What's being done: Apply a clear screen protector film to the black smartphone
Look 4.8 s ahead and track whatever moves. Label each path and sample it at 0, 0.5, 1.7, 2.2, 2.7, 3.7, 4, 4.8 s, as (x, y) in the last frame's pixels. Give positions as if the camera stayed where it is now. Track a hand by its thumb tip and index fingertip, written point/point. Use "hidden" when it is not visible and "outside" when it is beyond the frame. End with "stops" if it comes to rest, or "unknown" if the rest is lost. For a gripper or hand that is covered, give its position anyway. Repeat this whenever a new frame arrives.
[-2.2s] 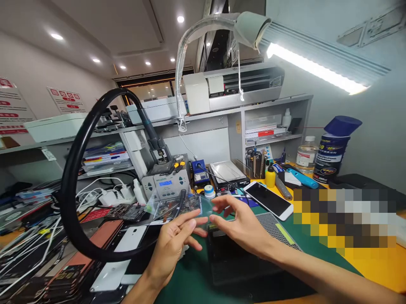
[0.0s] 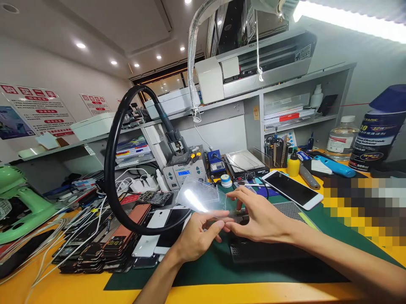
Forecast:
clear screen protector film: (219, 205) (227, 203) (231, 199) (235, 192) (235, 186) (237, 187) (242, 192) (248, 205)
clear plastic backing sheet: (201, 198) (201, 191) (184, 201) (179, 200) (174, 201) (174, 193) hidden hidden
left hand: (228, 224)/(233, 215) (213, 211)/(219, 208) (168, 196)/(170, 194) (163, 197)/(164, 197) (165, 196)/(165, 199) (173, 186)/(173, 182) (180, 191)/(180, 175) (218, 219)/(226, 193)
right hand: (230, 223)/(227, 200) (232, 217)/(231, 196) (234, 210)/(234, 193) (237, 198)/(239, 187) (239, 191)/(241, 181) (240, 194)/(240, 179) (247, 201)/(240, 179) (259, 220)/(244, 194)

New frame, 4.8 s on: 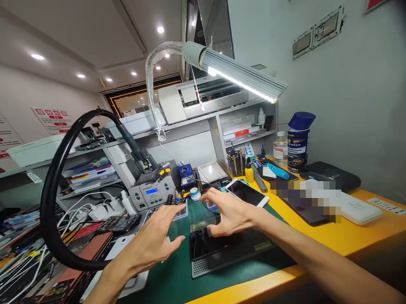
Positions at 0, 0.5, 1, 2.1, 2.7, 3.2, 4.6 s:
clear screen protector film: (203, 215) (195, 214) (186, 216) (190, 217) (191, 218) (192, 219) (194, 219)
left hand: (179, 235)/(186, 206) (185, 223)/(185, 196) (183, 229)/(182, 200) (185, 231)/(184, 202) stops
right hand: (212, 228)/(200, 205) (233, 164)/(235, 168) (220, 167)/(224, 161) (225, 159)/(229, 158) stops

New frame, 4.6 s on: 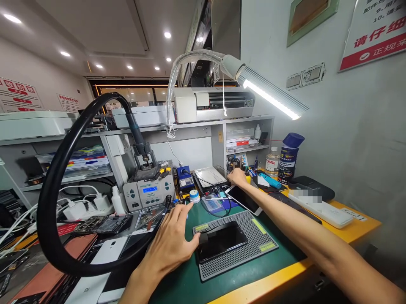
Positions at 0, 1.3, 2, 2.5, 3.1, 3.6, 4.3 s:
clear screen protector film: (203, 220) (223, 230) (225, 233) stops
left hand: (194, 231)/(195, 203) (208, 247)/(207, 214) (213, 251)/(212, 217) (212, 253)/(210, 219) (210, 255)/(207, 220) (206, 257)/(204, 219) (201, 259)/(202, 223)

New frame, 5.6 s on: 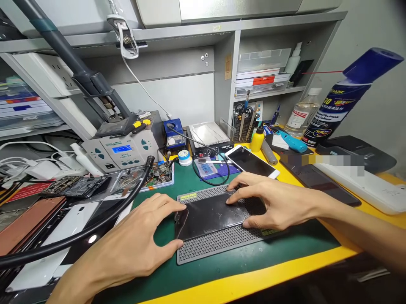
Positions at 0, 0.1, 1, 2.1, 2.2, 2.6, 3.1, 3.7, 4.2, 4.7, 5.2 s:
clear screen protector film: (213, 215) (211, 216) (211, 216) (211, 216) (211, 216) (212, 215) (211, 215) (211, 217) (221, 215) (221, 216) (216, 217)
left hand: (176, 237)/(184, 210) (176, 237)/(185, 210) (177, 240)/(186, 216) (177, 239)/(188, 219) (177, 239)/(188, 218) (177, 238)/(189, 217) (176, 239)/(186, 220) (174, 230)/(188, 213) (210, 246)/(240, 200) (204, 242)/(240, 200) (182, 241)/(218, 201)
right hand: (246, 226)/(228, 205) (246, 226)/(228, 205) (244, 226)/(230, 207) (250, 224)/(231, 208) (252, 224)/(231, 207) (257, 216)/(233, 208) (254, 201)/(240, 204) (249, 186)/(235, 193) (249, 185)/(231, 188) stops

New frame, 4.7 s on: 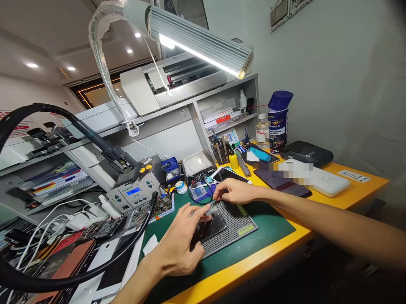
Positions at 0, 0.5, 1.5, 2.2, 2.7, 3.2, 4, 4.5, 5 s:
clear screen protector film: (206, 225) (203, 227) stops
left hand: (195, 246)/(213, 209) (180, 249)/(198, 212) (163, 249)/(175, 235) (164, 249)/(175, 237) (163, 246)/(175, 236) (165, 242)/(180, 225) (166, 246)/(182, 228) (161, 243)/(176, 230) (172, 255)/(187, 230)
right hand: (227, 198)/(215, 203) (227, 197)/(215, 201) (209, 205)/(209, 205) (197, 220)/(203, 211) (210, 214)/(212, 207) (215, 206)/(214, 207) (212, 205)/(214, 206) stops

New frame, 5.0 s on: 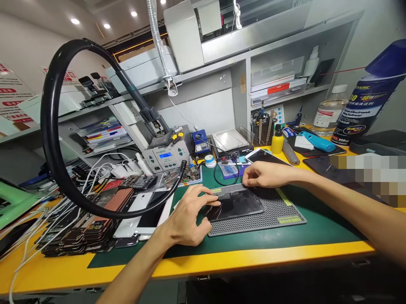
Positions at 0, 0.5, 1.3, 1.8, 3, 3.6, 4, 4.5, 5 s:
left hand: (204, 221)/(222, 203) (194, 220)/(212, 211) (200, 227)/(218, 201) (201, 231)/(220, 212) (210, 237)/(230, 211) (212, 241)/(231, 210) (232, 240)/(256, 211) (256, 238)/(284, 211) (217, 227)/(237, 201)

